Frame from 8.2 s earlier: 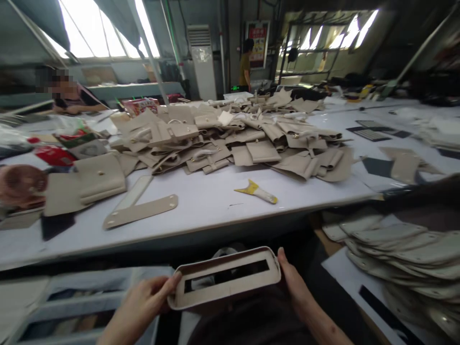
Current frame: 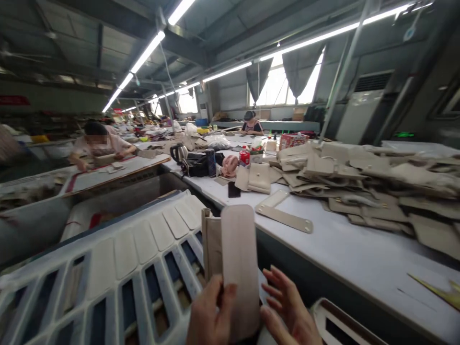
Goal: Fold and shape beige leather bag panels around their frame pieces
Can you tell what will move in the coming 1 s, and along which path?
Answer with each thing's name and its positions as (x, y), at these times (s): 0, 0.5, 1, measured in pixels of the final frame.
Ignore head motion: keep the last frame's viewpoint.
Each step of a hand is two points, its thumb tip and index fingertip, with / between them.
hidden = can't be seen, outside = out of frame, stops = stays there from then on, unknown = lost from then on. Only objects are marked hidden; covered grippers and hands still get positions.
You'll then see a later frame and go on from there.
beige bag insert with rounded base panel: (236, 268) (458, 321) outside
left hand: (229, 288)/(229, 300) (370, 318)/(360, 264) (358, 311)/(368, 291)
right hand: (264, 308)/(267, 275) outside outside

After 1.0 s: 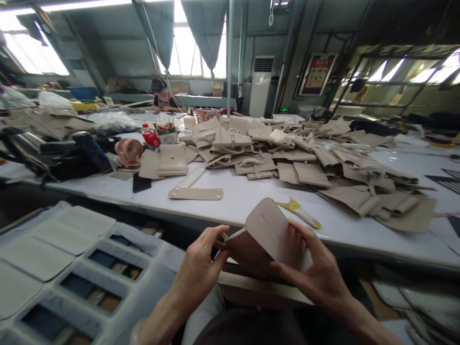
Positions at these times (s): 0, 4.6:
beige leather bag shell with slotted frame: (260, 290) (267, 276)
beige bag insert with rounded base panel: (270, 241) (267, 272)
left hand: (224, 250)/(229, 232) (203, 262)/(213, 256)
right hand: (278, 257)/(290, 223) (230, 272)/(221, 267)

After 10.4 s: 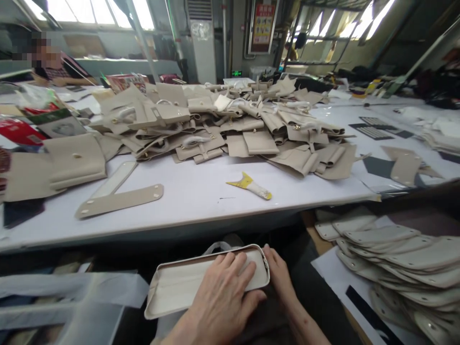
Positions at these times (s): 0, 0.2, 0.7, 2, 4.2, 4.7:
beige leather bag shell with slotted frame: (207, 284) (204, 285) (204, 277) (213, 279) (209, 273) (208, 274)
beige bag insert with rounded base panel: (206, 281) (203, 282) (204, 274) (214, 277) (211, 270) (210, 271)
left hand: (264, 293)/(256, 279) (259, 284)/(254, 282) (249, 264)/(253, 266) (251, 249)/(262, 254) (227, 264)/(241, 246) (238, 277)/(240, 253)

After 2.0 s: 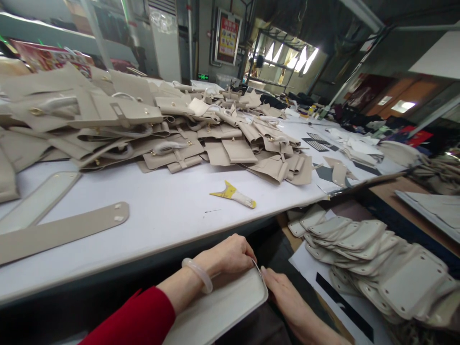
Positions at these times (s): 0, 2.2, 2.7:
left hand: (250, 265)/(258, 268) (227, 289)/(240, 265) (240, 301)/(238, 272)

